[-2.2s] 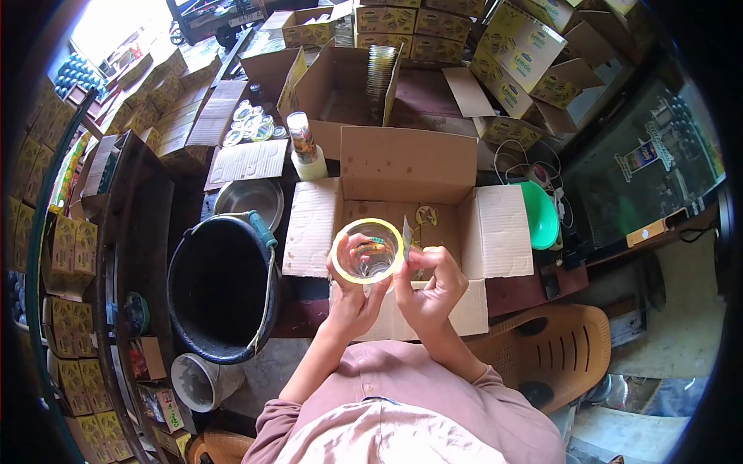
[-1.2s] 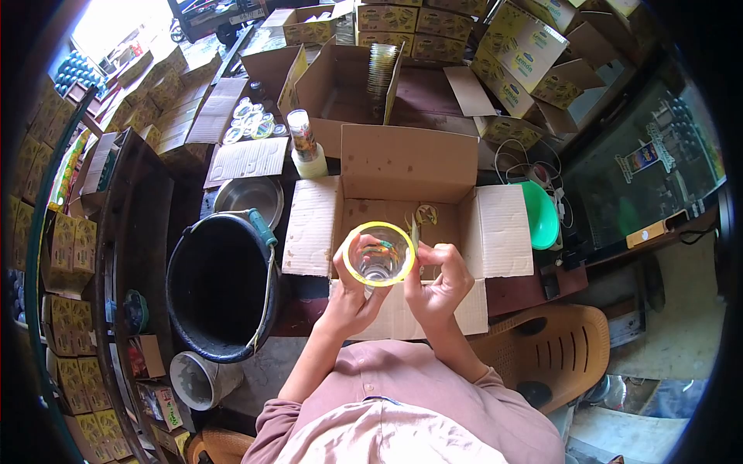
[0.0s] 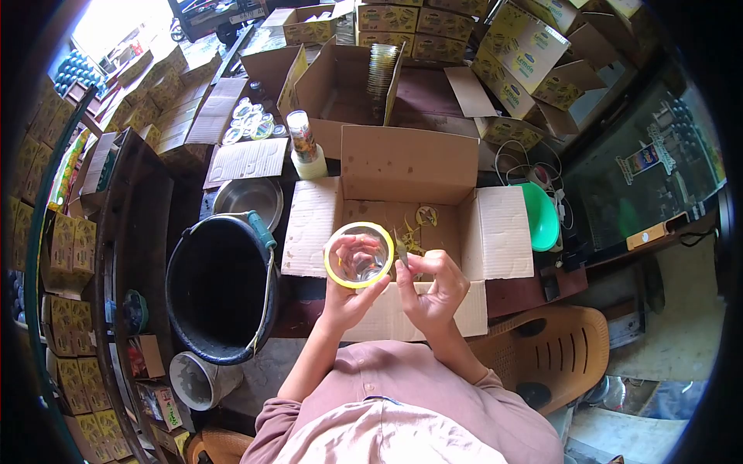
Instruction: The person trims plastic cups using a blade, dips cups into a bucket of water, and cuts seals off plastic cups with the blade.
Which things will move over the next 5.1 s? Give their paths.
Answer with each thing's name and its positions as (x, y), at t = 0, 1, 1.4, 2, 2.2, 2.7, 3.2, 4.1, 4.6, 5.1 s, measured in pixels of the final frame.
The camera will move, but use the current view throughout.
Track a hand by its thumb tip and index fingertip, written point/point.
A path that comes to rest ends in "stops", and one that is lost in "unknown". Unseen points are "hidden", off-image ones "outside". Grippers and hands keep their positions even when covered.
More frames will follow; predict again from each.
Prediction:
clear plastic cup with yellow rim: (359, 256) (364, 264) (368, 265) (375, 269) (377, 272) (369, 264) (375, 268) (373, 274) (376, 279) (373, 263)
left hand: (387, 280)/(355, 236) (393, 288)/(352, 239) (394, 289)/(353, 240) (395, 295)/(363, 243) (395, 300)/(370, 244) (389, 295)/(363, 239) (395, 298)/(367, 240) (395, 301)/(370, 244) (393, 299)/(378, 259) (399, 287)/(369, 242)
right hand: (401, 264)/(407, 259) (403, 272)/(411, 273) (404, 274)/(411, 274) (412, 266)/(418, 260) (410, 265)/(416, 258) (409, 269)/(415, 266) (411, 270)/(415, 267) (409, 269)/(413, 262) (409, 267)/(413, 265) (410, 271)/(418, 270)

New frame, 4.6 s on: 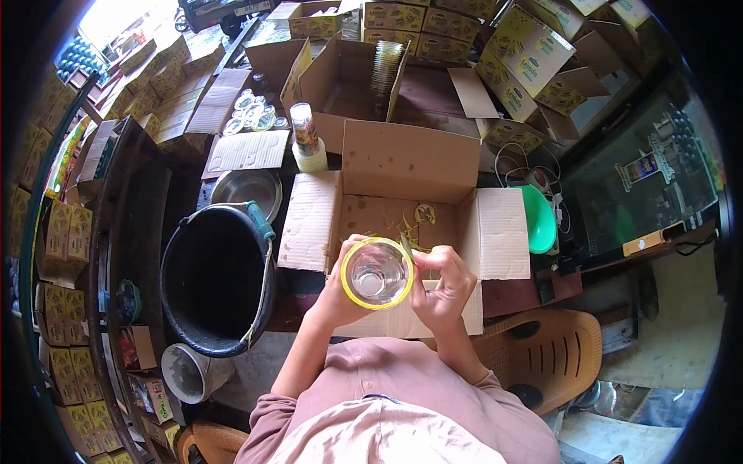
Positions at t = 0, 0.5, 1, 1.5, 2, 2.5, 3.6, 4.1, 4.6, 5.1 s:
clear plastic cup with yellow rim: (376, 274) (374, 257) (378, 263) (371, 258) (374, 263) (376, 266) (374, 258) (372, 258) (334, 278) (309, 277)
small metal blade: (406, 247) (415, 252) (416, 246) (415, 254) (416, 251) (419, 237) (411, 242) (424, 235) (423, 248) (420, 225)
left hand: (392, 294)/(379, 254) (399, 282)/(371, 236) (396, 288)/(372, 241) (396, 287)/(369, 236) (396, 290)/(373, 240) (396, 298)/(381, 243) (389, 286)/(370, 236) (388, 287)/(370, 235) (301, 276)/(342, 229) (274, 276)/(301, 235)
right hand: (411, 262)/(415, 260) (411, 266)/(420, 265) (415, 262)/(420, 256) (412, 268)/(420, 266) (411, 268)/(419, 266) (415, 257)/(424, 256) (413, 258)/(418, 257) (419, 253)/(427, 252) (429, 256)/(430, 237) (422, 238)/(427, 220)

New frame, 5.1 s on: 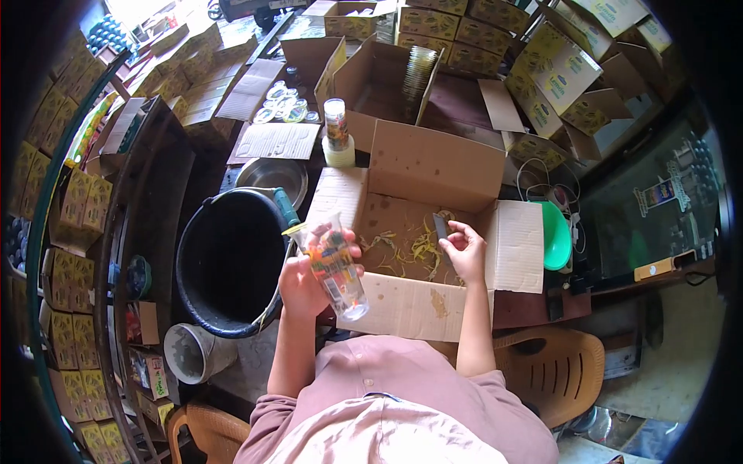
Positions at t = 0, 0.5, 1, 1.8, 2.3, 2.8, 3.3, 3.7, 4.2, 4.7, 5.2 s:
clear plastic cup with yellow rim: (332, 264) (258, 239) (231, 246) (336, 109) (338, 115) stops
small metal blade: (441, 229) (439, 239) (436, 239) (436, 254) (427, 230) (421, 239) (423, 240) (427, 243) (420, 242) (418, 239) (454, 206)
sealed lemon drink cup: hidden hidden (294, 113) (294, 113) (294, 113) (294, 113) (292, 114) (306, 111) (293, 116) (286, 81) (348, 60)
left hand: (299, 259)/(329, 223) (235, 239)/(252, 210) (216, 246)/(235, 228) (330, 115)/(327, 101) (354, 130)/(353, 118) (301, 56)/(299, 53) (307, 127)/(314, 116) (309, 110)/(306, 100) (304, 124)/(296, 103) (292, 81)/(279, 62) (342, 20)/(359, 31)
right hand: (442, 241)/(449, 224) (439, 253)/(446, 238) (436, 254)/(444, 238) (437, 266)/(445, 253) (426, 244)/(434, 231) (420, 250)/(429, 237) (420, 250)/(431, 240) (423, 255)/(433, 245) (416, 254)/(427, 245) (415, 251)/(425, 241) (445, 221)/(453, 212)

